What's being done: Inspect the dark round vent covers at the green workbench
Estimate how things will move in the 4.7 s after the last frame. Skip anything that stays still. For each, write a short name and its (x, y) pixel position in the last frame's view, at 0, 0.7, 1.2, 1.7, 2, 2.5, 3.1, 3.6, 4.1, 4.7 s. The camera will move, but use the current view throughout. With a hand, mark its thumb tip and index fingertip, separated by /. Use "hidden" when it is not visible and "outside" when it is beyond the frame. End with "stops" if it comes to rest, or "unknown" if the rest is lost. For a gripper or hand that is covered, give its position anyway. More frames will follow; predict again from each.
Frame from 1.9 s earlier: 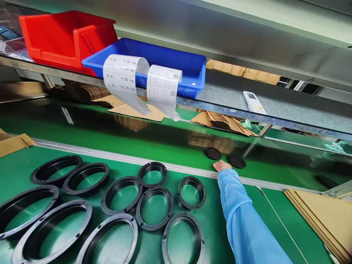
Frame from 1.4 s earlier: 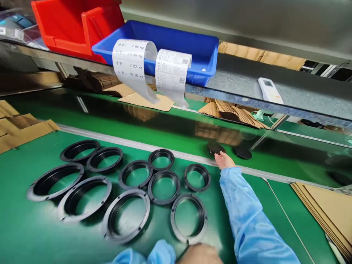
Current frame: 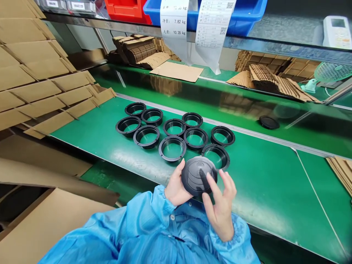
right hand: (207, 194)/(208, 178) (220, 190)/(214, 179) (215, 181)/(211, 166) (210, 176)/(200, 170) (220, 175)/(205, 168) (224, 178)/(209, 170) (222, 176)/(208, 169) (221, 177)/(208, 170) (222, 179)/(209, 170) (198, 204)/(201, 177)

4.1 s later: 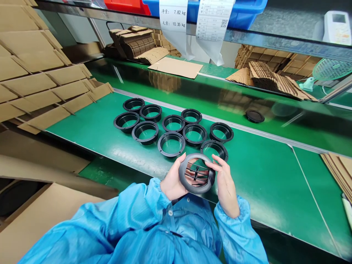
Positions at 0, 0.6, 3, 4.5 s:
dark round louvered vent cover: (197, 174) (196, 173) (219, 160) (219, 160)
dark round louvered vent cover: (255, 116) (255, 116) (241, 103) (143, 183)
left hand: (187, 155)/(203, 160) (189, 154)/(206, 160) (194, 162)/(193, 167) (159, 158)/(172, 147)
right hand: (220, 173)/(207, 165) (196, 197)/(199, 171) (245, 113)/(245, 123) (179, 191)/(175, 193)

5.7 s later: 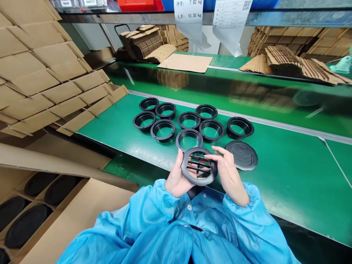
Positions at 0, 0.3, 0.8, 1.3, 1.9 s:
left hand: (182, 150)/(204, 153) (182, 151)/(204, 155) (182, 151)/(204, 156) (185, 155)/(196, 148) (184, 151)/(195, 147)
right hand: (220, 162)/(206, 158) (220, 164)/(206, 159) (219, 166)/(206, 160) (227, 167)/(211, 161) (199, 187)/(201, 160)

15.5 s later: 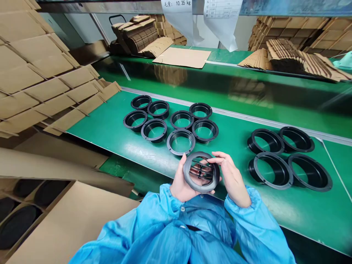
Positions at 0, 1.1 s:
dark round louvered vent cover: (201, 172) (193, 168)
right hand: (224, 162)/(208, 163) (191, 187)/(194, 159)

